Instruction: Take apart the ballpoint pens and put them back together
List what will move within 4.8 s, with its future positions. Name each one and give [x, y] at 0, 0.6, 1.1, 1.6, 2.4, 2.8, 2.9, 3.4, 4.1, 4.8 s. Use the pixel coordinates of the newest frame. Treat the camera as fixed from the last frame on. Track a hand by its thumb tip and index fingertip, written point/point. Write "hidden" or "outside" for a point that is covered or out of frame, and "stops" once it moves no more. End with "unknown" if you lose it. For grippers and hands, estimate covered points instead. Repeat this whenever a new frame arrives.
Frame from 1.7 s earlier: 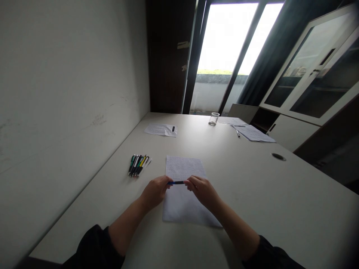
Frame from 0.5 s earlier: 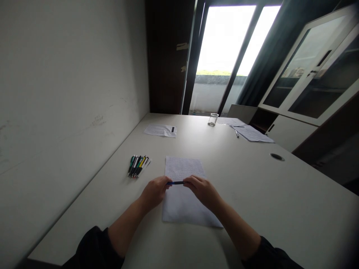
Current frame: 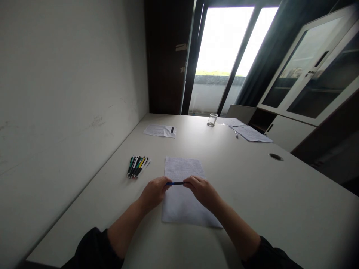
blue ballpoint pen: [177, 183] [176, 187] [202, 170] [206, 169] [207, 170] [208, 170] [210, 172] [197, 173] stops
left hand: [167, 187]/[172, 185] [173, 190]/[178, 185] [165, 177]/[165, 169] [166, 178]/[167, 171] [167, 179]/[168, 174] [168, 182]/[171, 182] [168, 184]/[172, 183] [172, 193]/[171, 179] stops
right hand: [185, 184]/[184, 185] [181, 191]/[178, 186] [197, 174]/[208, 158] [202, 172]/[217, 156] [203, 170]/[215, 157] [200, 172]/[205, 165] [198, 173]/[201, 173] [187, 172]/[189, 179] stops

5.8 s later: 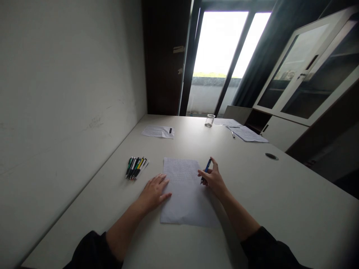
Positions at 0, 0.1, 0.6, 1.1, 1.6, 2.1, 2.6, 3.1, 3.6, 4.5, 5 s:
blue ballpoint pen: [206, 170] [206, 172] [209, 171] [215, 172] [219, 175] stops
yellow and black ballpoint pen: [139, 167] [139, 167] [139, 167] [139, 167] [139, 167] [139, 167] [139, 167] [140, 168] [162, 166] [190, 179] [190, 179]
left hand: [170, 194]/[170, 181] [171, 194]/[170, 181] [170, 194]/[170, 181] [170, 194]/[170, 181] [157, 176]/[159, 173] [136, 171]/[133, 171] [138, 173]/[135, 173] [138, 170]/[136, 173] [157, 173]/[157, 175] [172, 178]/[175, 184] [173, 180]/[175, 185]
right hand: [200, 170]/[210, 158] [202, 170]/[209, 159] [205, 169]/[211, 158] [213, 170]/[214, 160] [216, 174]/[218, 166] [217, 171]/[218, 166] [217, 171]/[217, 166] [217, 170]/[217, 165] [201, 169]/[198, 166] [192, 173]/[196, 163] [192, 174]/[195, 164]

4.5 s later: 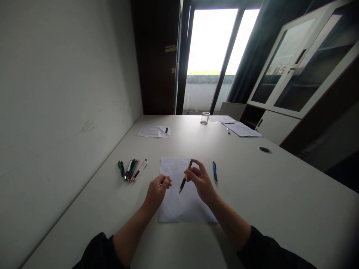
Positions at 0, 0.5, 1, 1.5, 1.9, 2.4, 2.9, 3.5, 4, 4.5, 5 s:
yellow and black ballpoint pen: [186, 176] [186, 177] [185, 177] [186, 177] [185, 180] [185, 180] [184, 182] [170, 184] [174, 186] [174, 187] [171, 191]
left hand: [169, 177]/[171, 183] [169, 179]/[172, 183] [169, 181]/[171, 181] [167, 186]/[171, 182] [168, 188]/[173, 186] [167, 187]/[173, 184] [180, 195]/[187, 190] [175, 188]/[178, 183] [174, 191]/[177, 185] [171, 190]/[174, 193] [171, 190]/[169, 200]
right hand: [188, 171]/[191, 161] [188, 172]/[191, 161] [187, 173]/[190, 162] [187, 173]/[189, 162] [187, 173]/[188, 163] [187, 174]/[188, 163] [185, 176]/[184, 163] [182, 178]/[182, 188] [178, 184]/[182, 192] [177, 187]/[180, 192] [176, 191]/[176, 193]

